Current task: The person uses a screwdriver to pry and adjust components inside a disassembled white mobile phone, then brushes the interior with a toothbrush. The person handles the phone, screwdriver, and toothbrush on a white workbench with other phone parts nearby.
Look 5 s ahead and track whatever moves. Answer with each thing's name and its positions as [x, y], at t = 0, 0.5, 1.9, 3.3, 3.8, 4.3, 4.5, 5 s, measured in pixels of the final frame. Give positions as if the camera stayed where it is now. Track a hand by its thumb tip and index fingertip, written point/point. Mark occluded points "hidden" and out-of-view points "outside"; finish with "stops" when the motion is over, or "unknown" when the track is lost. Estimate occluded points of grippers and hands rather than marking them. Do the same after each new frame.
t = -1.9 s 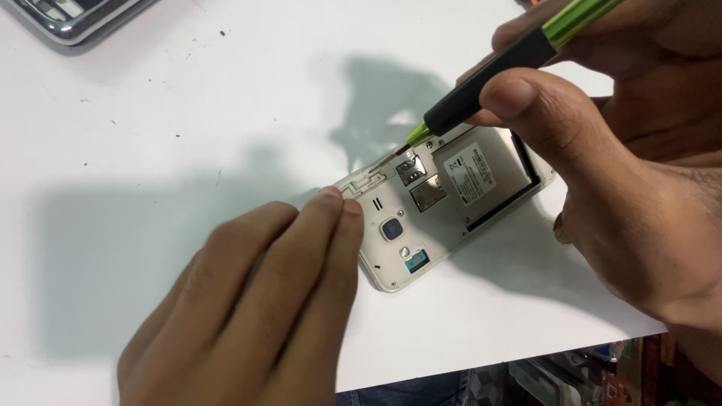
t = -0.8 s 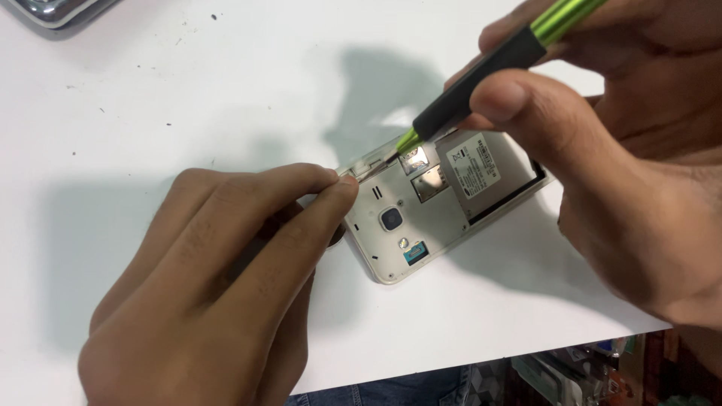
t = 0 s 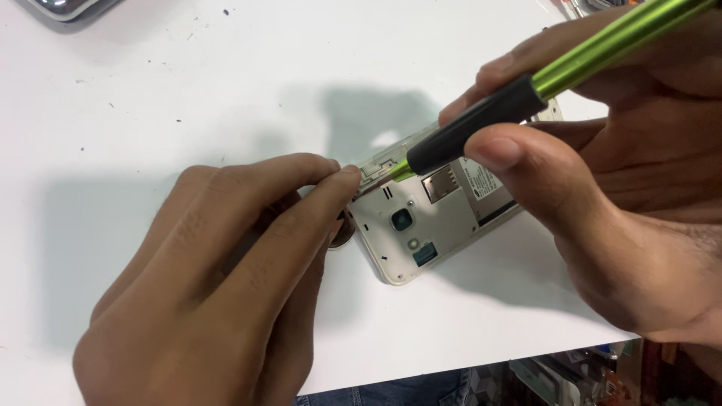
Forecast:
white smartphone with back removed: [449, 192] [446, 191] [410, 263] [441, 225] [444, 227] [409, 255] [445, 216] [452, 199]
green and black screwdriver: [525, 96] [533, 84] hidden [376, 206] [344, 201] hidden [402, 200] [397, 164]
left hand: [330, 232]/[349, 178] [329, 234]/[349, 179] [406, 317]/[285, 78] [392, 297]/[239, 47] [386, 293]/[232, 45] [399, 305]/[243, 51] [404, 297]/[242, 44] [341, 289]/[277, 92]
right hand: [492, 168]/[488, 95] [491, 159]/[497, 84] unknown

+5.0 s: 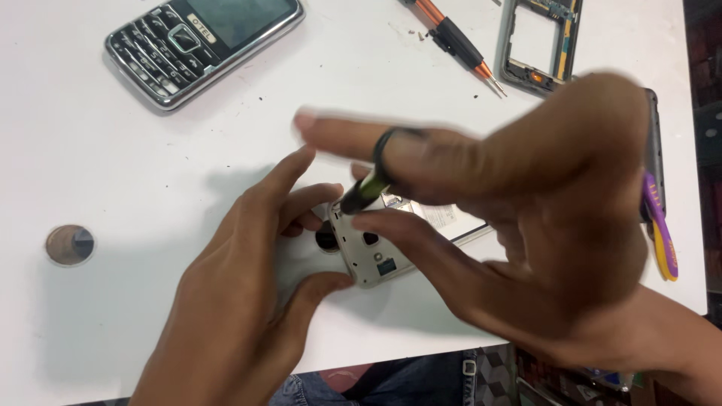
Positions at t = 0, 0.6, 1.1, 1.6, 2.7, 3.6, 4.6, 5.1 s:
white smartphone with back removed: [415, 212] [472, 181] [422, 239] [399, 243] [394, 232] [426, 217] [398, 228] [399, 236]
green and black screwdriver: [371, 186] [327, 207] [367, 188] [366, 157] [388, 146] [574, 40] [429, 164] [416, 176]
left hand: [347, 280]/[305, 152] [362, 287]/[305, 170] [377, 297]/[311, 168] [377, 292]/[305, 157] [379, 298]/[301, 162] [392, 306]/[313, 163] [360, 280]/[348, 217] [349, 268]/[346, 229]
right hand: [399, 287]/[397, 250] [308, 228]/[303, 203] [341, 227]/[342, 167] [371, 220]/[421, 121] [365, 173]/[393, 61] [575, 64]/[633, 13] [433, 195]/[460, 81] [417, 209]/[441, 96]

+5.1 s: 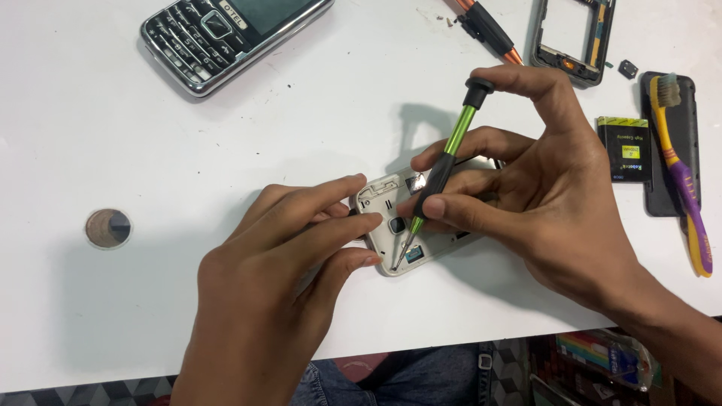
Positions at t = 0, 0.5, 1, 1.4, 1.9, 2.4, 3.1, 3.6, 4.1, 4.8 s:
white smartphone with back removed: [426, 226] [437, 231] [441, 199] [445, 207] [445, 207] [442, 201] [445, 209] [449, 205] [447, 203] [444, 229]
green and black screwdriver: [444, 164] [443, 167] [473, 244] [448, 300] [433, 266] [425, 264] [443, 264] [428, 290] [422, 317] [438, 322]
left hand: [375, 257]/[372, 217] [400, 290]/[391, 207] [387, 293]/[380, 218] [357, 274]/[391, 216] [353, 265]/[390, 215] [348, 261]/[385, 219] [361, 254]/[391, 220] [359, 254]/[384, 223] [366, 260]/[396, 218] [366, 264]/[386, 226]
right hand: [444, 198]/[474, 80] [440, 203]/[483, 77] [521, 242]/[464, 191] [437, 340]/[425, 274] [452, 268]/[444, 256] [461, 311]/[473, 290] [498, 268]/[453, 271] [473, 287]/[435, 275] [457, 335]/[427, 283] [505, 378]/[454, 295]

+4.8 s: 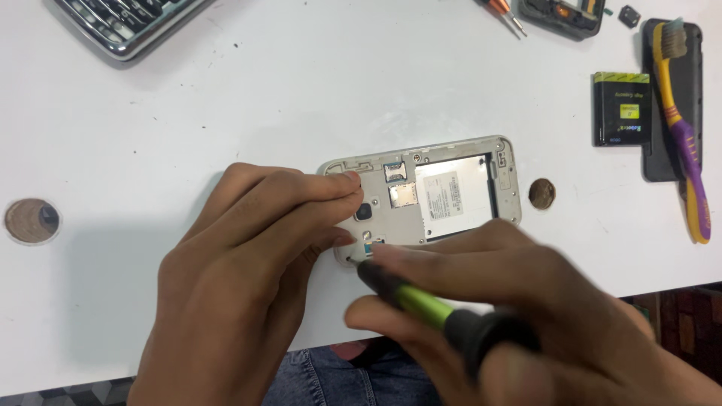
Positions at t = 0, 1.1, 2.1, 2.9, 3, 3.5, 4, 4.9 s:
white smartphone with back removed: [419, 197] [417, 191] [418, 188] [410, 189] [395, 177] [400, 176] [403, 173] [444, 213]
green and black screwdriver: [412, 300] [395, 281] [496, 195] [584, 172] [584, 172] [544, 245] [714, 158] [687, 102]
yellow and purple toothbrush: [681, 131] [681, 131] [681, 131] [679, 125] [683, 127] [628, 241] outside [513, 275]
left hand: [332, 238]/[351, 196] [331, 226]/[357, 184] [345, 221]/[355, 188] [373, 271]/[346, 163] [361, 260]/[344, 156] [359, 258]/[349, 161] [365, 261]/[345, 162] [397, 303]/[363, 169]
right hand: [477, 365]/[426, 272] [369, 297]/[366, 224] [447, 227]/[474, 182] [679, 168]/[694, 159] [678, 176]/[703, 163] [566, 263]/[608, 234] [684, 184]/[684, 190] [524, 317]/[521, 289]

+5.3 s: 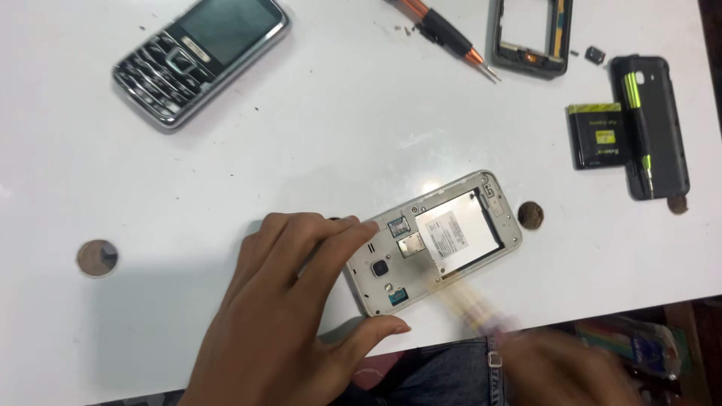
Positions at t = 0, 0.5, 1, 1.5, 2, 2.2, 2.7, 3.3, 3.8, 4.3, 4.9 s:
yellow and purple toothbrush: [496, 327] [475, 343] [468, 327] [490, 316] [486, 341] [446, 369] [472, 378] [552, 314] [517, 307] [559, 285] [509, 315]
left hand: [403, 333]/[368, 227] [404, 344]/[342, 184] [401, 341]/[329, 183] [398, 336]/[330, 185] [391, 343]/[385, 231] [373, 327]/[391, 236] [378, 286]/[390, 245] [379, 282]/[395, 240] [372, 286]/[388, 249] stops
right hand: [531, 334]/[539, 310] [496, 349]/[498, 332] [489, 341]/[485, 331] [485, 354]/[479, 335] [476, 373]/[473, 366] [455, 374]/[457, 371] [485, 373]/[490, 373] [541, 347]/[540, 331] [535, 334]/[523, 321] [538, 328]/[524, 291] [526, 356]/[516, 319]

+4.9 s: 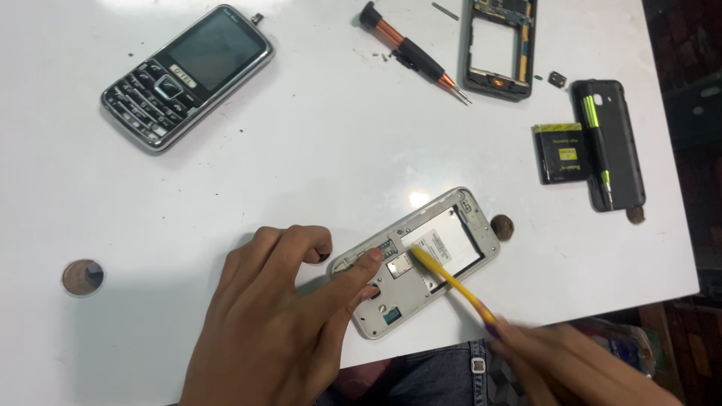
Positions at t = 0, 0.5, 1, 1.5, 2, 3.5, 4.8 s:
white smartphone with back removed: [414, 263] [417, 249] [412, 249] [413, 248] [414, 252] [412, 242] [416, 237]
yellow and purple toothbrush: [493, 327] [487, 336] [506, 270] [522, 195] [507, 284] [520, 246] [548, 287]
left hand: [360, 306]/[374, 264] [422, 309]/[376, 247] [412, 304]/[381, 242] [414, 302]/[382, 238] [420, 300]/[386, 237] [418, 296]/[390, 249] [423, 308]/[393, 248]
right hand: [512, 368]/[500, 332] [487, 364]/[479, 332] [543, 297]/[535, 273] [551, 212]/[543, 204] [540, 316]/[526, 295] [538, 285]/[533, 260] [553, 318]/[541, 305]

